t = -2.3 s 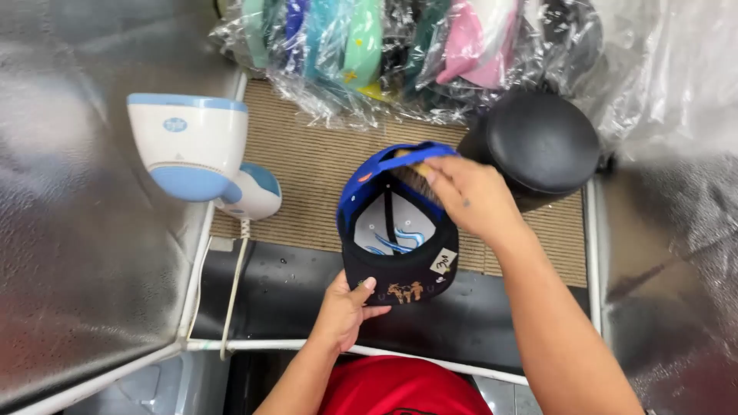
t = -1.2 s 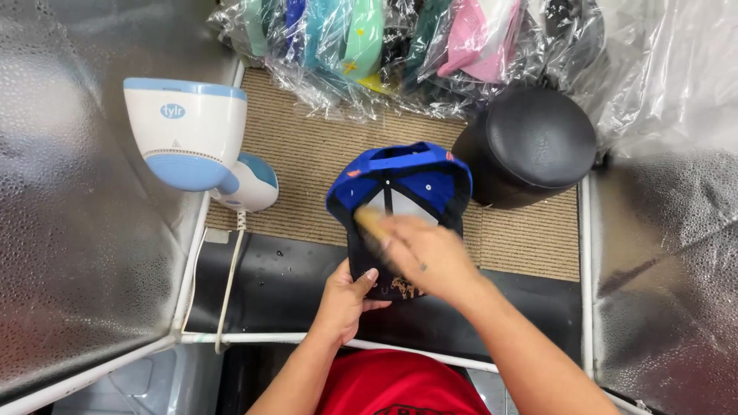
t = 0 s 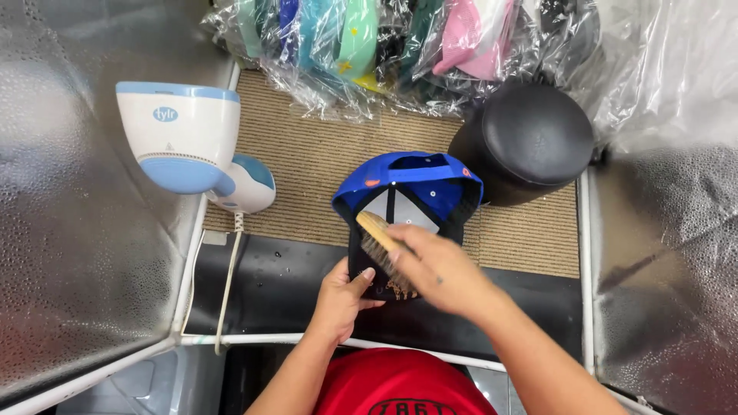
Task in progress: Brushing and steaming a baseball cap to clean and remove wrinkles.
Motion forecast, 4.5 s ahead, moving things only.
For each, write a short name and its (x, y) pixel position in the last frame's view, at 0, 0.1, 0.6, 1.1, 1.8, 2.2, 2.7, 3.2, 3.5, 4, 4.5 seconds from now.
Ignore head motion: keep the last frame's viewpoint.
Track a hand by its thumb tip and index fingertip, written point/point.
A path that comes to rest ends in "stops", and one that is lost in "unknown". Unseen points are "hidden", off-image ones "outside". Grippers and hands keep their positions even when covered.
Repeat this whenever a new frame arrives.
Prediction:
blue baseball cap with black brim: (406, 219) (391, 220) (401, 215) (400, 224) (397, 213) (392, 222) (398, 223) (404, 226) (405, 232) (399, 209) (385, 211)
wooden bristle brush: (386, 244) (407, 240) (380, 242) (417, 219) (380, 252) (417, 238) (392, 238) (385, 228) (387, 222) (411, 190) (406, 193)
left hand: (369, 274)/(374, 260) (367, 270)/(369, 263) (368, 273)/(373, 261) (367, 276)/(371, 262) (360, 270)/(366, 262) (360, 273)/(364, 265) (361, 275)/(365, 267) (362, 273)/(368, 266) (357, 269)/(363, 260) (357, 282)/(321, 247) (355, 252)/(355, 246)
right hand: (398, 254)/(391, 233) (408, 252)/(406, 240) (391, 256)/(385, 234) (421, 236)/(420, 212) (391, 280)/(383, 251) (433, 252)/(428, 235) (404, 256)/(398, 233) (400, 257)/(398, 233) (398, 252)/(402, 233) (408, 214)/(421, 196) (400, 220)/(414, 200)

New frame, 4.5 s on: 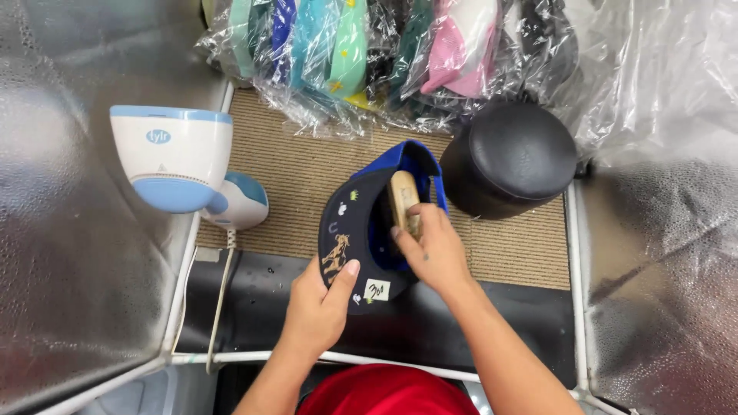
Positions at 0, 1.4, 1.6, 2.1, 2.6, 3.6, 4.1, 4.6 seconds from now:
blue baseball cap with black brim: (383, 225) (372, 227) (383, 234) (391, 214) (397, 203) (392, 203) (401, 205) (389, 210)
wooden bristle brush: (404, 207) (378, 240) (431, 229) (412, 252) (394, 216) (361, 261) (369, 276) (396, 210)
left hand: (353, 266)/(353, 260) (338, 257)/(336, 243) (342, 247)/(339, 232) (351, 201)/(350, 201) (359, 189)/(353, 195) (356, 202)/(345, 210) (379, 194)/(371, 194) (374, 199)/(360, 202)
right hand: (398, 234)/(412, 214) (390, 270)/(392, 252) (433, 253)/(440, 226) (428, 277)/(417, 251) (407, 247)/(402, 224) (363, 283)/(368, 265) (377, 298)/(376, 277) (400, 245)/(406, 223)

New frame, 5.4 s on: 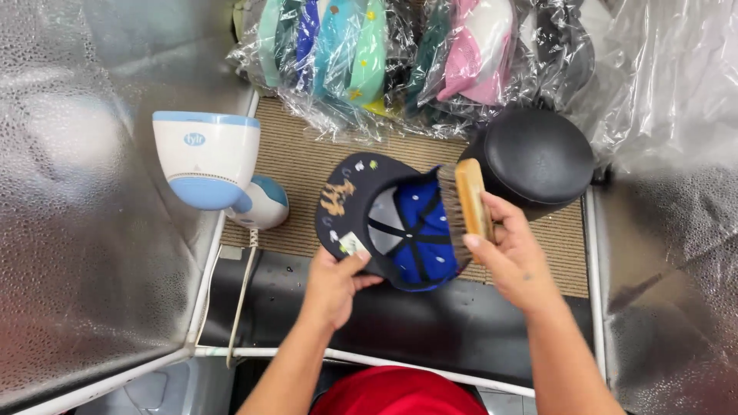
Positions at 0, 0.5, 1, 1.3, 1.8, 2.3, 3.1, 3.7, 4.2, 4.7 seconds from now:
blue baseball cap with black brim: (392, 221) (420, 237) (409, 245) (414, 260) (412, 250) (390, 231) (399, 239) (440, 273) (489, 245) (482, 241)
wooden bristle brush: (466, 210) (334, 297) (418, 184) (455, 171) (408, 286) (423, 264) (612, 323) stops
black cylindrical hat form: (529, 161) (529, 161) (529, 161) (529, 161) (529, 161) (529, 161) (529, 161) (529, 161) (529, 161) (485, 169)
left hand: (369, 254)/(357, 239) (383, 284)/(386, 269) (387, 294)/(389, 280) (387, 307)/(383, 278) (336, 267)/(334, 261) (346, 286)/(340, 265) (368, 327)/(374, 306) (375, 266)/(365, 247) (435, 202)/(434, 209) (435, 190)/(428, 178)
right hand: (465, 243)/(482, 196) (375, 306)/(355, 289) (420, 214)/(417, 193) (448, 201)/(459, 174) (411, 304)/(402, 290) (410, 291)/(410, 267) (485, 231)/(463, 224) (491, 236)/(474, 227) (546, 222)/(560, 189) (547, 238)/(532, 211)

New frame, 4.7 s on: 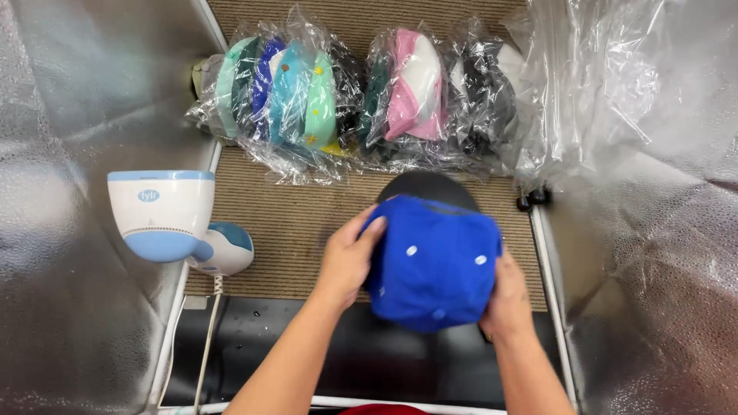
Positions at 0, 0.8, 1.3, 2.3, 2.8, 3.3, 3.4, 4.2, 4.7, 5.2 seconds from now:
blue baseball cap with black brim: (432, 263) (405, 289) (402, 237) (396, 260) (390, 262) (379, 245) (378, 243) (381, 248) (382, 252) (381, 264)
black cylindrical hat form: (427, 198) (399, 209) hidden hidden hidden hidden hidden hidden hidden hidden
left hand: (384, 220)/(380, 210) (334, 239)/(335, 236) (343, 209)/(345, 207) (347, 289)/(338, 258) (347, 300)/(336, 268) (339, 284)/(329, 261) (338, 281)/(330, 259) (350, 199)/(353, 197) (344, 218)/(347, 220) (343, 226)/(347, 229)
right hand: (488, 255)/(475, 232) (465, 237)/(454, 201) (438, 202)/(435, 195) (448, 275)/(454, 285) (439, 279)/(436, 283) (434, 204)/(427, 186) (433, 208)/(429, 192) (397, 194)/(396, 194) (394, 195)/(396, 203) (397, 187)/(394, 199)

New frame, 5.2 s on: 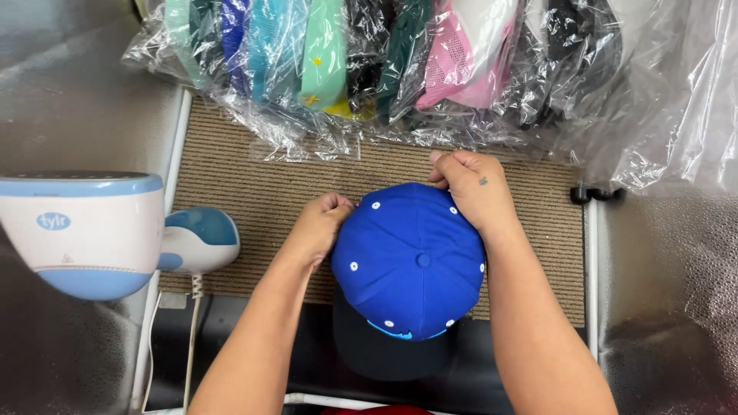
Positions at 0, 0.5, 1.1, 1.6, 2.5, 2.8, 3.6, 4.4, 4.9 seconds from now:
blue baseball cap with black brim: (406, 278) (407, 280) (403, 281) (412, 305) stops
wooden bristle brush: (526, 312) (526, 312) (525, 326) (546, 304) (472, 193) (428, 225) (440, 214) (511, 258) (478, 284)
left hand: (353, 207)/(358, 211) (313, 295)/(308, 278) (345, 336)/(339, 307) (363, 355)/(316, 319) (445, 336)/(441, 313) (447, 332)/(443, 310) (447, 342)/(442, 320) (395, 219)/(394, 190) (380, 207)/(380, 191)
right hand: (437, 162)/(430, 178) (458, 199)/(440, 186) (495, 299)/(523, 270) (585, 337)/(582, 308) (473, 198)/(470, 172) (446, 246)/(434, 216) (448, 233)/(449, 204) (512, 259)/(514, 235) (474, 304)/(479, 274)

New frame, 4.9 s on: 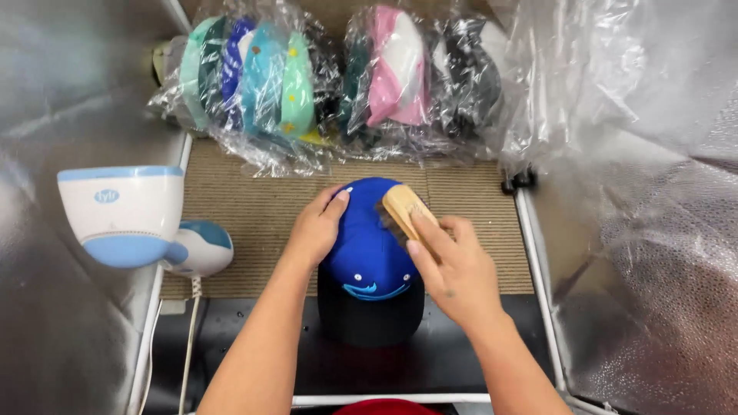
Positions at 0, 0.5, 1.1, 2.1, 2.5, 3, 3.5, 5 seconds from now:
wooden bristle brush: (409, 221) (445, 240) (423, 219) (401, 227) (323, 196) (414, 207) (418, 192) (305, 253)
left hand: (345, 193)/(346, 188) (345, 193)/(343, 191) (346, 194)/(343, 190) (398, 256)/(396, 206) (329, 209)/(311, 202) (407, 230)/(406, 201) (417, 202)/(405, 188) (311, 261)/(298, 254)
right hand: (416, 248)/(416, 225) (444, 249)/(447, 240) (422, 238)/(433, 215) (394, 253)/(396, 220) (381, 272)/(431, 217) (374, 268)/(433, 213) (377, 266)/(437, 217) (382, 181)/(382, 191)

